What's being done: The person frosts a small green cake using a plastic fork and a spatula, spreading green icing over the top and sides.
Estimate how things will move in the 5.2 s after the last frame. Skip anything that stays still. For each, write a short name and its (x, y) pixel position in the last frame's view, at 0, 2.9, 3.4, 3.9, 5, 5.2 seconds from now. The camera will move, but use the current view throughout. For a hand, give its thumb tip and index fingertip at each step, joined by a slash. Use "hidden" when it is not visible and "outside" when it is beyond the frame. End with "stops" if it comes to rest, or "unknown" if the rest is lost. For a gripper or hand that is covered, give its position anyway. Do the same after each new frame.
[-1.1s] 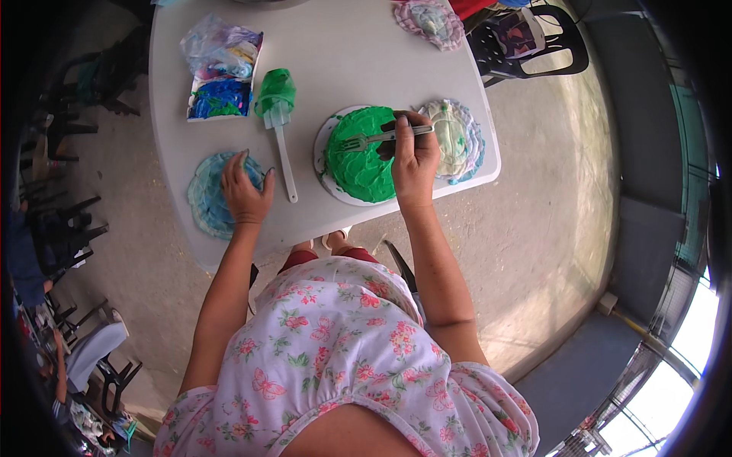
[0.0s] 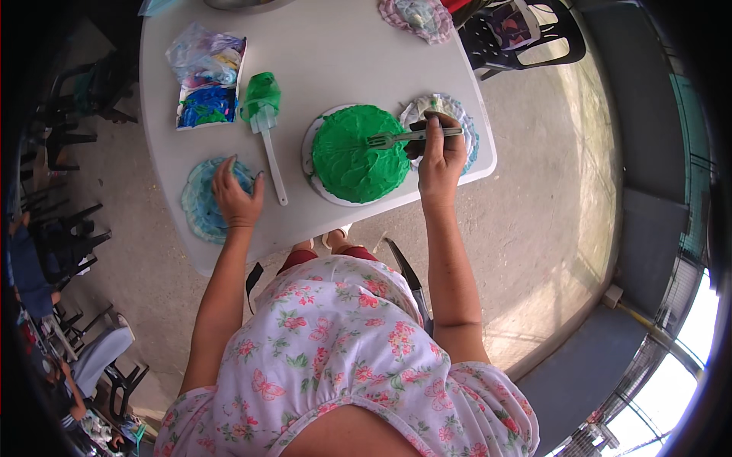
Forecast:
plastic fork: (412, 136) (450, 135) (436, 136) (443, 135) (359, 142) (363, 141)
right hand: (434, 120)/(427, 116) (477, 123)/(467, 118) (463, 122)/(452, 117) (473, 124)/(463, 118) (377, 125)/(371, 117) (380, 124)/(374, 118)

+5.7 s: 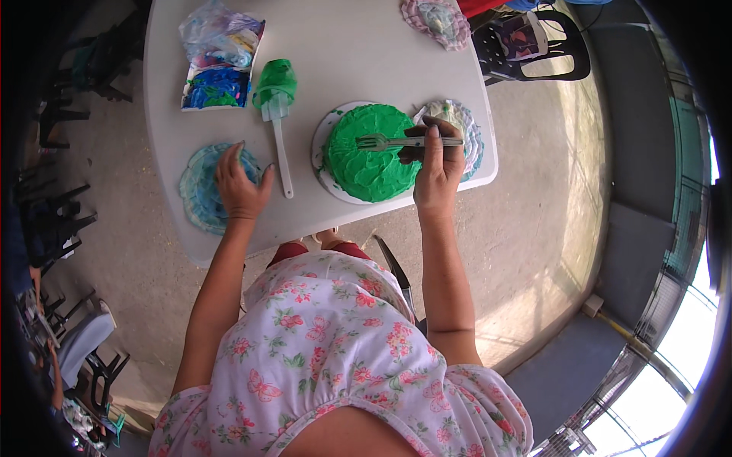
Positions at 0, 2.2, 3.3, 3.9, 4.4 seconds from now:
plastic fork: (407, 142) (421, 140) (411, 139) (409, 138) (443, 141)
right hand: (435, 128)/(425, 120) (449, 129)/(438, 121) (436, 125)/(425, 117) (437, 124)/(425, 116) (474, 132)/(463, 124)

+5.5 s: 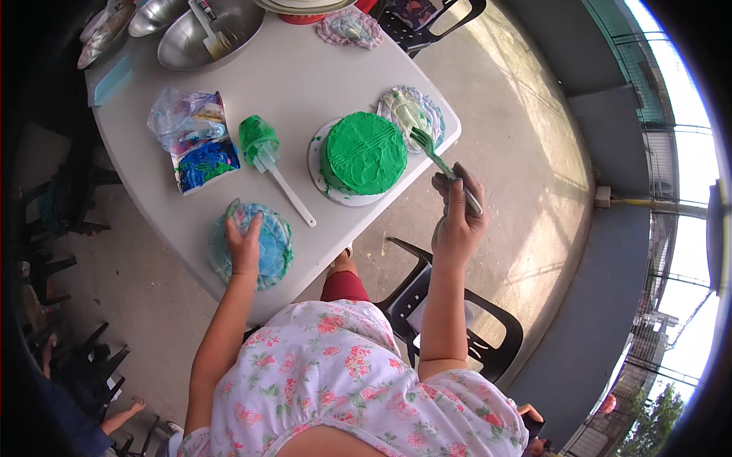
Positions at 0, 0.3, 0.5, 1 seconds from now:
plastic fork: (446, 170) (434, 191) (418, 182) (382, 189)
left hand: (260, 214)/(238, 202) (265, 228)/(259, 209) (266, 236)/(266, 220) (267, 244)/(266, 227)
right hand: (456, 183)/(455, 168) (430, 204)/(439, 190) (417, 190)/(424, 177) (379, 188)/(384, 174)

